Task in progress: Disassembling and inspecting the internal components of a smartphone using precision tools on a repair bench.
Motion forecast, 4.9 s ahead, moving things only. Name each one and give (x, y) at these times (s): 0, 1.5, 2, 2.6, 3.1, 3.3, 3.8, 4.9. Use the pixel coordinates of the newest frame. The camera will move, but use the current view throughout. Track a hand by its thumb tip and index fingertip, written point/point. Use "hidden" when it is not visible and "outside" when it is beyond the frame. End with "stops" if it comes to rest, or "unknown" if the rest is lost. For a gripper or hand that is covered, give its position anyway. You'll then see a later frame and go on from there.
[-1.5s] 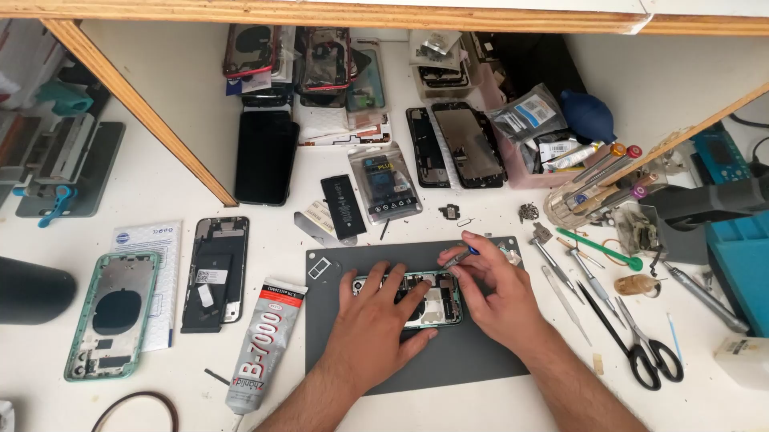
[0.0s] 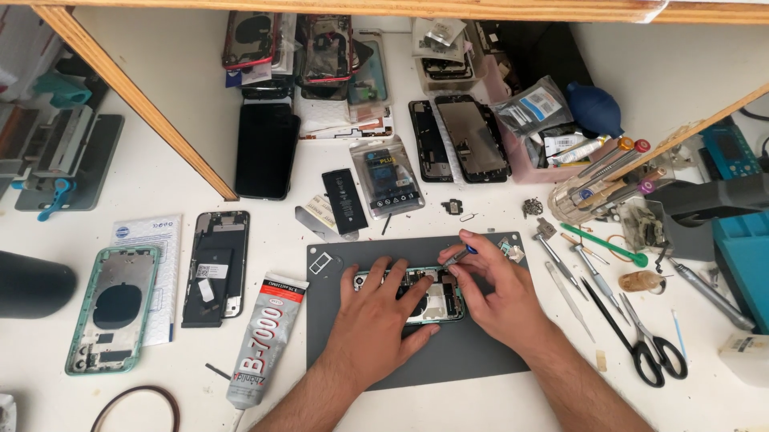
blue-capped precision screwdriver: (455, 258) (453, 263) (513, 231) (532, 215) (550, 206) (541, 223) (533, 225) (535, 233)
left hand: (435, 327)/(426, 279) (434, 327)/(429, 276) (428, 329)/(412, 265) (423, 328)/(391, 259) (424, 324)/(392, 260) (421, 318)/(393, 264) (415, 313)/(392, 266) (409, 306)/(397, 279)
right hand: (457, 272)/(460, 235) (448, 274)/(451, 246) (496, 245)/(537, 203) (512, 229)/(558, 190) (548, 222)/(551, 201) (549, 240)/(545, 222) (545, 243)/(541, 225) (466, 250)/(459, 238)

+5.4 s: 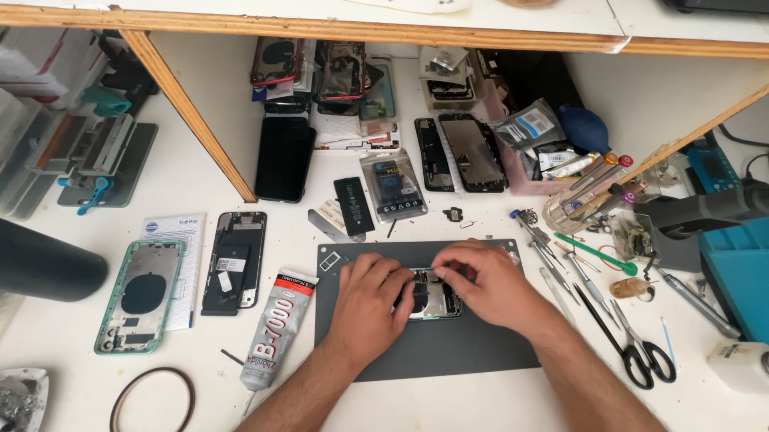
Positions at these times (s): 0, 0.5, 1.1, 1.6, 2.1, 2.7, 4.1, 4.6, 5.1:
small metal bracket plate: (433, 269) (418, 271) (420, 272) (418, 272) (417, 272) (415, 271) (414, 270) (416, 272) (424, 276)
right hand: (439, 271)/(432, 272) (424, 268)/(416, 272) (424, 265)/(417, 269) (423, 264)/(417, 268) (421, 267)/(419, 276) (424, 280)/(417, 278) (424, 277)/(416, 269) (420, 283)/(418, 268) (430, 285)/(419, 268)

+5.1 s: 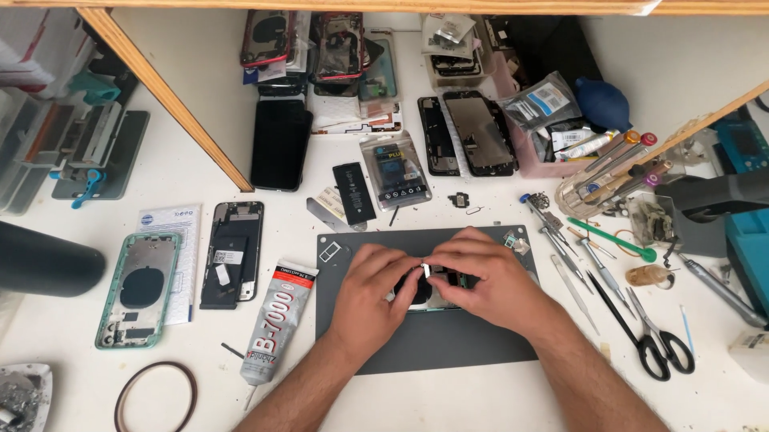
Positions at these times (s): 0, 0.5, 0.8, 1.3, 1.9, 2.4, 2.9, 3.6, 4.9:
blue-capped precision screwdriver: (543, 222) (543, 222) (543, 222) (543, 222) (543, 222) (543, 222) (543, 222) (531, 223) (468, 252)
right hand: (433, 278)/(421, 260) (437, 282)/(425, 252) (454, 259)/(448, 228) (456, 258)/(451, 231) (455, 256)/(445, 236) (472, 245)/(461, 228) (544, 215)/(537, 198) (545, 244)/(548, 221) (456, 272)/(472, 225)

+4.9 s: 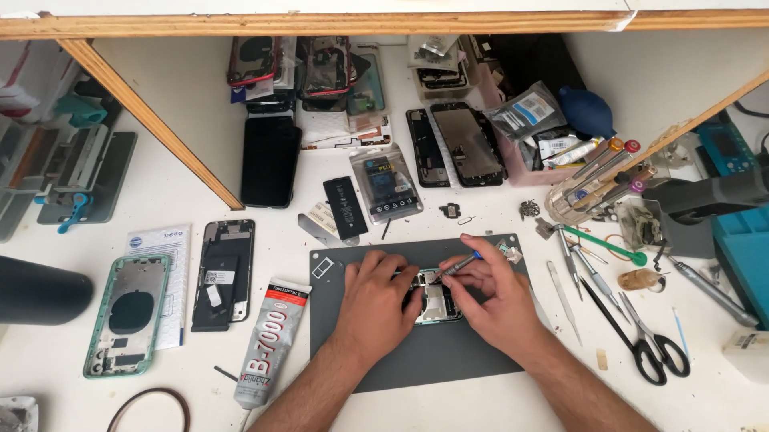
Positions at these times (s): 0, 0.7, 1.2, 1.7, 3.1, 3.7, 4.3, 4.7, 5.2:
blue-capped precision screwdriver: (458, 265) (442, 273) (442, 273) (443, 273) (476, 252) (474, 255) (455, 266) (455, 268) (449, 270)
right hand: (448, 285)/(461, 238) (440, 286)/(439, 246) (443, 283)/(439, 250) (446, 282)/(443, 250) (457, 275)/(492, 220) (454, 277)/(488, 221) (444, 286)/(463, 242) (445, 285)/(465, 244) (440, 285)/(456, 248)

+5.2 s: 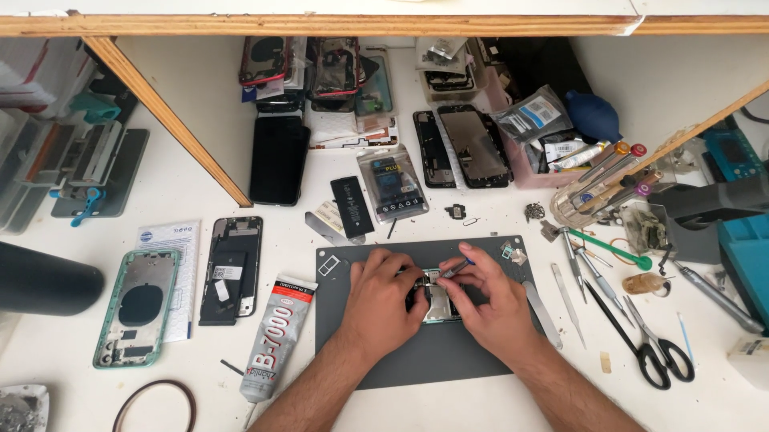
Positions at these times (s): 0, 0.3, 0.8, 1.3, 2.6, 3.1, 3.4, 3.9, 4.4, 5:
blue-capped precision screwdriver: (454, 269) (452, 270) (440, 278) (442, 276) (446, 277) (449, 271) (449, 260) (446, 262) (447, 260) (451, 257)
left hand: (420, 289)/(420, 281) (421, 289)/(420, 280) (421, 287)/(419, 283) (420, 286)/(420, 282) (406, 294)/(419, 278) stops
right hand: (445, 284)/(461, 247) (444, 283)/(457, 248) (432, 290)/(438, 264) (443, 282)/(444, 267) (446, 285)/(445, 270) (446, 281)/(453, 252) (447, 272)/(454, 243) (444, 275)/(449, 244) (446, 274)/(454, 239) (447, 273)/(456, 236)

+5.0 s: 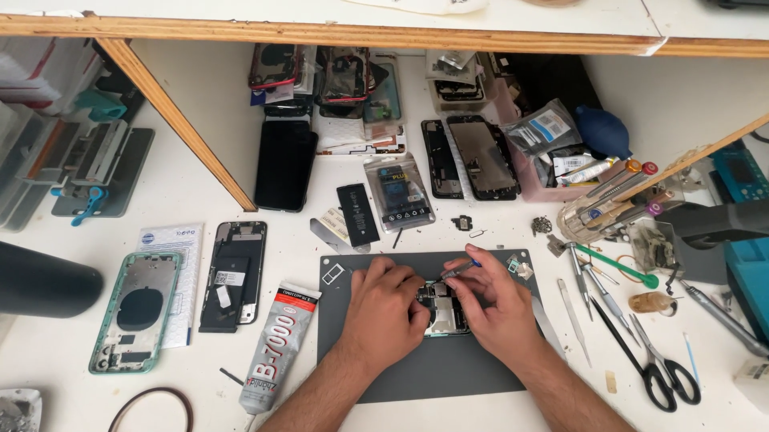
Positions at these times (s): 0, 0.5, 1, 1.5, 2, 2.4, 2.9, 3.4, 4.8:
blue-capped precision screwdriver: (459, 270) (468, 271) (461, 282) (455, 283) (456, 284) (449, 286) (457, 286) (461, 284) (563, 236)
right hand: (454, 286)/(465, 249) (462, 287)/(478, 251) (453, 295)/(467, 262) (453, 294)/(460, 264) (452, 295)/(455, 267) (445, 303)/(448, 282) (468, 296)/(455, 272) (456, 297)/(468, 265) (552, 258)/(551, 238)

